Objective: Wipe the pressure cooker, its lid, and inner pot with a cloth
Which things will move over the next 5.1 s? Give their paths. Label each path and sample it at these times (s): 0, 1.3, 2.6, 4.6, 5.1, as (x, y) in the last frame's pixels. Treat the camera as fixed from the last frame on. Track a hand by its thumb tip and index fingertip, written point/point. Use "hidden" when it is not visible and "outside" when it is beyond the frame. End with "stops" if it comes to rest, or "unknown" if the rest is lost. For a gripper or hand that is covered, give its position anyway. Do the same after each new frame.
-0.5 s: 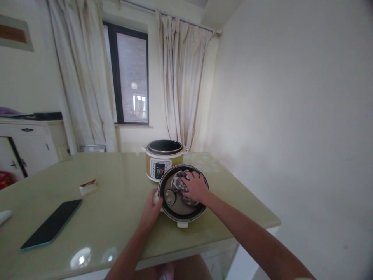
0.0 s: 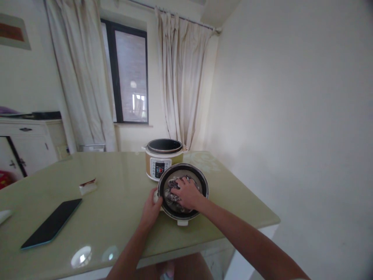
gray patterned cloth: (181, 194) (171, 184) (171, 195) (173, 185) (179, 177)
right hand: (176, 200)/(173, 190) (164, 184)/(164, 180) (166, 201)/(162, 190) (166, 184)/(164, 173) (171, 180)/(168, 178)

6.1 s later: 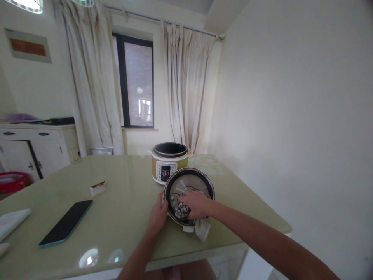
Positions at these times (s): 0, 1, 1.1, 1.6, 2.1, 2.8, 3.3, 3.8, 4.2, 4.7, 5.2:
gray patterned cloth: (193, 213) (198, 198) (196, 192) (191, 197) (184, 193) (188, 187) (188, 195) (191, 199) (186, 202) (187, 200) (190, 197)
right hand: (188, 218)/(180, 203) (195, 198)/(190, 188) (193, 191)/(190, 181) (184, 195)/(185, 185) (179, 191)/(179, 180) (181, 186)/(184, 177) (205, 181)/(208, 171) (212, 192)/(206, 187) (213, 191)/(206, 189) (212, 192)/(206, 189) (211, 195)/(206, 190)

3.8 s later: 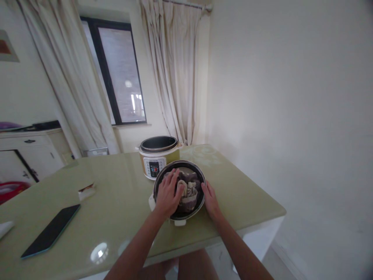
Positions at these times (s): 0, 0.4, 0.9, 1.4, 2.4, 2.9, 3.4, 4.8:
gray patterned cloth: (182, 193) (179, 196) (180, 194) (183, 190) (184, 195) (174, 191) (178, 200) (174, 199)
left hand: (181, 188)/(179, 172) (190, 190)/(193, 185) (194, 201)/(190, 193) (194, 184)/(193, 178) (198, 194)/(197, 188) (182, 181)/(181, 177) (190, 200)/(190, 194) (182, 196)/(181, 191)
right hand: (203, 183)/(198, 179) (204, 183)/(198, 181) (203, 184)/(198, 181) (202, 187)/(197, 182) (203, 186)/(198, 184) stops

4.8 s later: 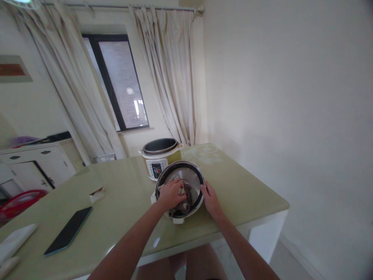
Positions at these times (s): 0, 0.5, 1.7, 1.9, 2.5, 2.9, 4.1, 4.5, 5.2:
gray patterned cloth: (177, 198) (181, 185) (180, 194) (180, 192) (187, 195) (179, 197) (177, 196) (187, 189) (178, 197)
left hand: (185, 194)/(183, 190) (190, 175)/(187, 172) (185, 189)/(183, 186) (184, 182)/(181, 180) (199, 188)/(197, 185) (184, 192)/(183, 190) (181, 187)/(181, 185) (197, 179)/(196, 176) (183, 187)/(182, 185)

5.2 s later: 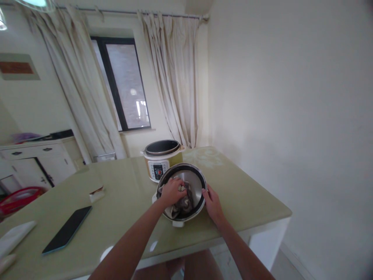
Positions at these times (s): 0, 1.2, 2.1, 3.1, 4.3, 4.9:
gray patterned cloth: (179, 199) (178, 190) (178, 198) (174, 199) (195, 185) (173, 212)
left hand: (184, 189)/(182, 187) (186, 178)/(184, 178) (187, 194)/(186, 190) (160, 188)/(163, 188) (158, 190)/(162, 193) (151, 189)/(160, 192)
right hand: (202, 188)/(198, 185) (202, 189)/(198, 188) (204, 187)/(201, 191) (178, 198)/(178, 185) (188, 188)/(188, 180) (161, 215)/(158, 203)

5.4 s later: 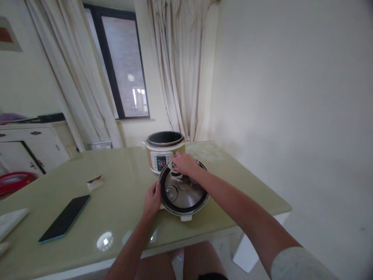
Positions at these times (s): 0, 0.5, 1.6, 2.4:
gray patterned cloth: (182, 172) (206, 187) (197, 185) (194, 185)
right hand: (174, 167)/(173, 160) (194, 185)/(192, 177) (189, 186)/(188, 180) (187, 189)/(184, 183)

